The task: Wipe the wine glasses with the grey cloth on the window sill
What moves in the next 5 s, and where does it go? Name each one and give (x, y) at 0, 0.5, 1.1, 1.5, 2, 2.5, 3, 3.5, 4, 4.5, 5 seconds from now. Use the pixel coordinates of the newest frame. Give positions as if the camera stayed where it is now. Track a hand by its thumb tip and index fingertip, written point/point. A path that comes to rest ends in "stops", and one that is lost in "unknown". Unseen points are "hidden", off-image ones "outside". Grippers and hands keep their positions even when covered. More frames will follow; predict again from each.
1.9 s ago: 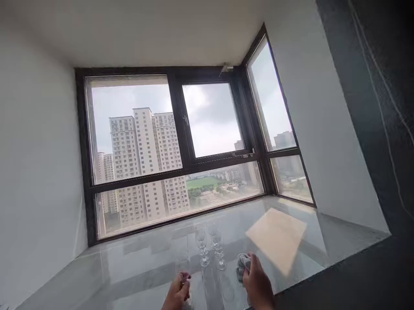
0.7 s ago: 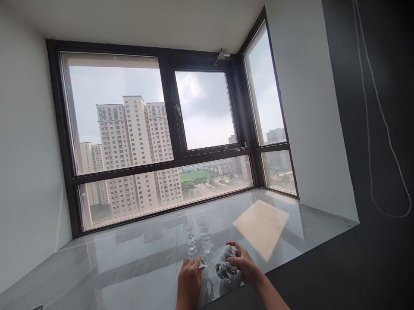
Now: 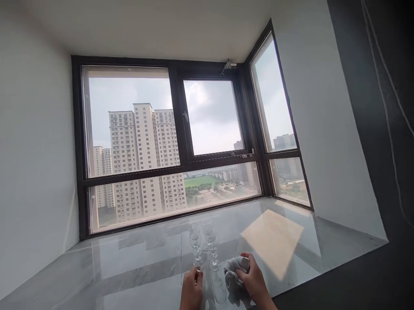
clear wine glass: (201, 262) (197, 265) (159, 257) (139, 251) (141, 254) (144, 248) stops
clear wine glass: (195, 245) (195, 245) (195, 245) (195, 245) (195, 245) (195, 245) (195, 245) (195, 247) (146, 263) (145, 257) (143, 256)
left hand: (202, 269)/(203, 277) (204, 271)/(204, 276) (166, 268)/(166, 269) (143, 265)/(144, 258) (143, 262)/(144, 268) (145, 263)/(146, 264) (155, 262)/(158, 265) (196, 258)/(197, 257) (146, 276)/(148, 276) (146, 268)/(147, 269) (137, 275)/(140, 267)

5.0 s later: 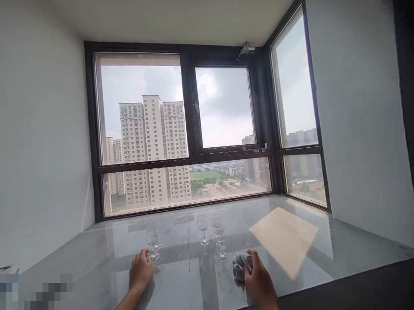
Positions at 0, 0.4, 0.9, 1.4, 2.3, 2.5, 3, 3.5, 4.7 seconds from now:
clear wine glass: (203, 228) (203, 228) (200, 232) (166, 256) (149, 253) (148, 254) stops
clear wine glass: (221, 246) (221, 246) (221, 246) (221, 246) (221, 246) (221, 246) (221, 246) (221, 246) (174, 236)
left hand: (147, 260)/(150, 254) (202, 258)/(203, 248) (205, 256)/(206, 247) (170, 287)/(175, 275) (154, 278)/(158, 272) unknown

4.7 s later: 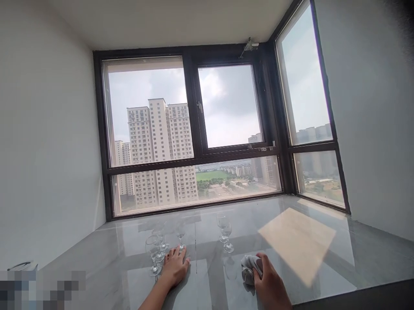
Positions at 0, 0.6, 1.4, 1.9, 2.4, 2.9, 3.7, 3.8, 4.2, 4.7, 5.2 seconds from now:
clear wine glass: (226, 236) (226, 236) (219, 237) (183, 244) (179, 243) stops
clear wine glass: (223, 226) (223, 226) (223, 226) (223, 226) (223, 226) (223, 226) (223, 227) (218, 234) (196, 257) (185, 264) (225, 247)
left hand: (188, 258)/(186, 248) (186, 257)/(183, 248) (228, 266)/(226, 253) (191, 270)/(188, 256) (189, 266)/(184, 255) (191, 263)/(192, 259) (228, 248)/(227, 240) (225, 261)/(225, 248) (201, 299)/(205, 280) (190, 296)/(195, 286) (212, 264)/(218, 260)

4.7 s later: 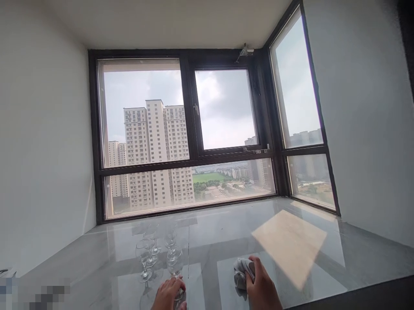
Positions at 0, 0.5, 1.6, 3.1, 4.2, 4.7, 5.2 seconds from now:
grey cloth: (243, 272) (242, 272) (223, 264) (253, 268) (255, 271) (236, 267) (205, 247)
clear wine glass: (171, 247) (171, 247) (171, 247) (171, 247) (171, 249) (200, 253) (200, 254)
clear wine glass: (175, 270) (218, 252) (211, 252) (225, 229) stops
left hand: (180, 304)/(186, 293) (204, 269)/(210, 265) (207, 262)/(209, 268) (223, 239)/(224, 232) (173, 256)/(168, 249) (187, 261)/(193, 250) (192, 261)/(198, 264)
right hand: (248, 271)/(247, 262) (248, 271)/(246, 260) (230, 267)/(231, 253) (260, 270)/(255, 257) (258, 270)/(258, 262) (238, 268)/(239, 260) (209, 247)/(207, 240)

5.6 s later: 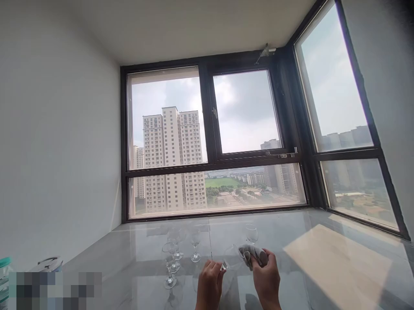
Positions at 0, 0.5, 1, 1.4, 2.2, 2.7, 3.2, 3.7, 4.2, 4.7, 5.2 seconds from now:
grey cloth: (252, 255) (234, 271) (243, 254) (246, 261) (289, 275) (290, 273) (290, 273) (290, 274) (290, 275) (282, 287) (267, 294)
clear wine glass: (195, 245) (195, 245) (195, 245) (195, 245) (195, 245) (195, 245) (195, 245) (195, 245) (210, 246) (226, 247) (256, 283)
clear wine glass: (232, 261) (226, 262) (230, 268) (229, 267) (236, 268) (261, 250) stops
left hand: (221, 270)/(226, 271) (221, 270)/(227, 275) (222, 275)/(228, 272) (219, 272)/(225, 274) (244, 276)/(237, 272) (264, 259)/(261, 256) (253, 262)/(251, 259) (202, 251)/(204, 252) unknown
right hand: (251, 253)/(258, 251) (232, 267)/(240, 262) (240, 249)/(248, 241) (249, 260)/(248, 247) (295, 273)/(298, 266) (294, 274)/(298, 265) (295, 273)/(298, 265) (294, 272)/(298, 267) (293, 273)/(298, 267) (287, 283)/(288, 272) (271, 290)/(275, 278)

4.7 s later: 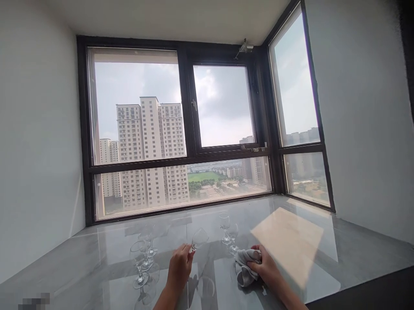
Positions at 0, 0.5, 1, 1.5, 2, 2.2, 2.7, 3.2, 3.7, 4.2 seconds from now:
grey cloth: (246, 265) (233, 274) (248, 259) (244, 263) (237, 271) (239, 265) (255, 264) (272, 265) stops
clear wine glass: (199, 238) (225, 266) (228, 270) (223, 260) (224, 260) (221, 256) (219, 257) (240, 255) (236, 251) (240, 252)
left hand: (191, 250)/(195, 250) (212, 269)/(218, 269) (216, 274)/(220, 275) (212, 267)/(215, 272) (217, 265)/(214, 274) (216, 263)/(212, 274) (227, 266)/(222, 270) (241, 265)/(239, 247) (239, 261)/(235, 254) (173, 254)/(170, 243)
right hand: (250, 261)/(252, 252) (237, 270)/(241, 258) (249, 256)/(259, 254) (246, 262)/(252, 256) (241, 266)/(247, 257) (241, 264)/(247, 255) (262, 262)/(264, 252) (280, 265)/(277, 253) stops

